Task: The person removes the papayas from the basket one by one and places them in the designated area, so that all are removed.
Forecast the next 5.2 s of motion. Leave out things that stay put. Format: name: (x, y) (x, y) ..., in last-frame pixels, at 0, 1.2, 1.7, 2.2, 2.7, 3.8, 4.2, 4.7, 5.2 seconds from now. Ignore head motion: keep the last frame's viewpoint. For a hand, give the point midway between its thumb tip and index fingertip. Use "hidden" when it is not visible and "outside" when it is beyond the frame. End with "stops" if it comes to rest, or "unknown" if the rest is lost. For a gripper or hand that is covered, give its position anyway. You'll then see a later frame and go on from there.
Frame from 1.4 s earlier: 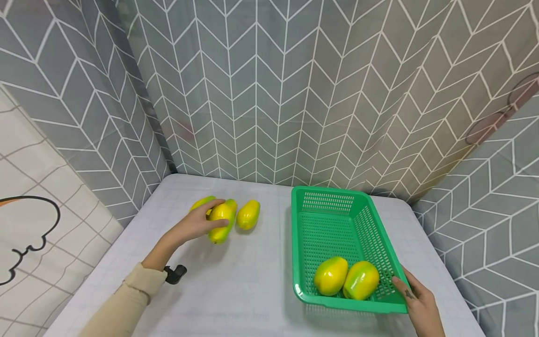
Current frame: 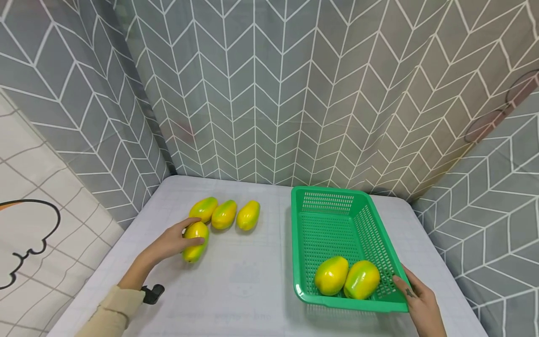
left hand: (199, 232) (192, 232) (191, 231) (188, 223) (193, 212) (249, 200) (262, 198) (278, 201) (301, 203)

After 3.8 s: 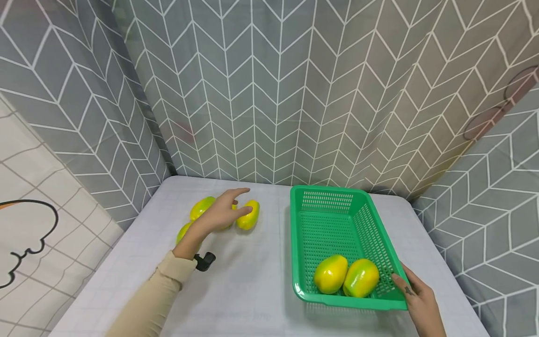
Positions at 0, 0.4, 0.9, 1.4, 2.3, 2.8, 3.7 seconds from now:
left hand: (247, 200) (260, 197) (276, 201) (300, 202) (337, 214) (351, 225) (363, 247)

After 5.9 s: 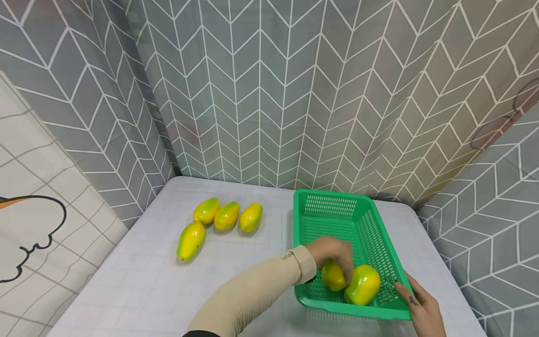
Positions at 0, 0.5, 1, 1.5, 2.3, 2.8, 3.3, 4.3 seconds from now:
yellow-green papaya: (334, 273) (337, 265) (335, 255) (328, 249) (311, 239) (300, 236) (287, 233) (258, 231)
left hand: (350, 275) (351, 267) (346, 254) (340, 245) (322, 234) (310, 227) (296, 227) (263, 223)

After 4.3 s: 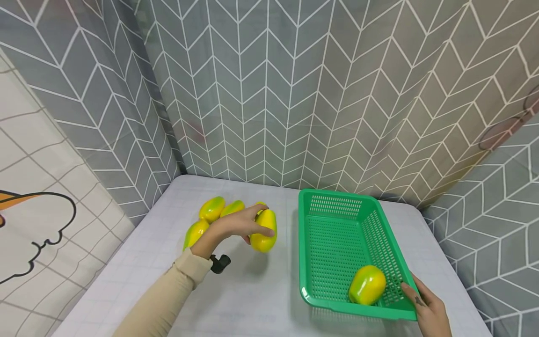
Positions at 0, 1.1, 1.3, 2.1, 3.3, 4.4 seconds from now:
yellow-green papaya: (264, 230) (236, 235) (232, 235) (226, 238) (219, 240) (223, 241)
left hand: (269, 222) (240, 228) (237, 229) (231, 233) (225, 239) (228, 223)

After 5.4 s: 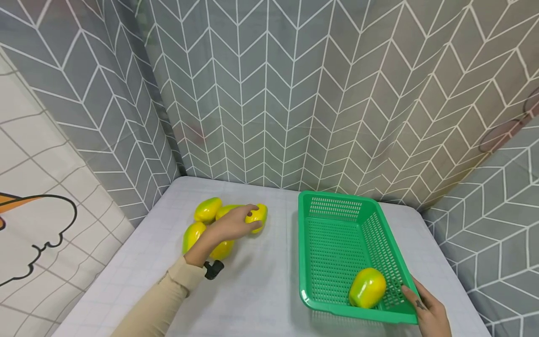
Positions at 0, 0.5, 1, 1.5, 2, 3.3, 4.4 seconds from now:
left hand: (257, 216) (273, 216) (290, 218) (310, 219) (324, 220) (360, 232) (382, 248)

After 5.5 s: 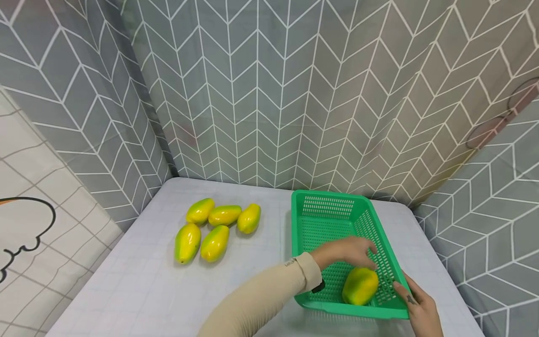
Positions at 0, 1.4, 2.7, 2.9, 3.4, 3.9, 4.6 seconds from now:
yellow-green papaya: (360, 286) (361, 287) (363, 270) (360, 262) (346, 250) (335, 243) (314, 237)
left hand: (380, 265) (383, 289) (383, 264) (378, 255) (361, 242) (349, 233) (326, 226)

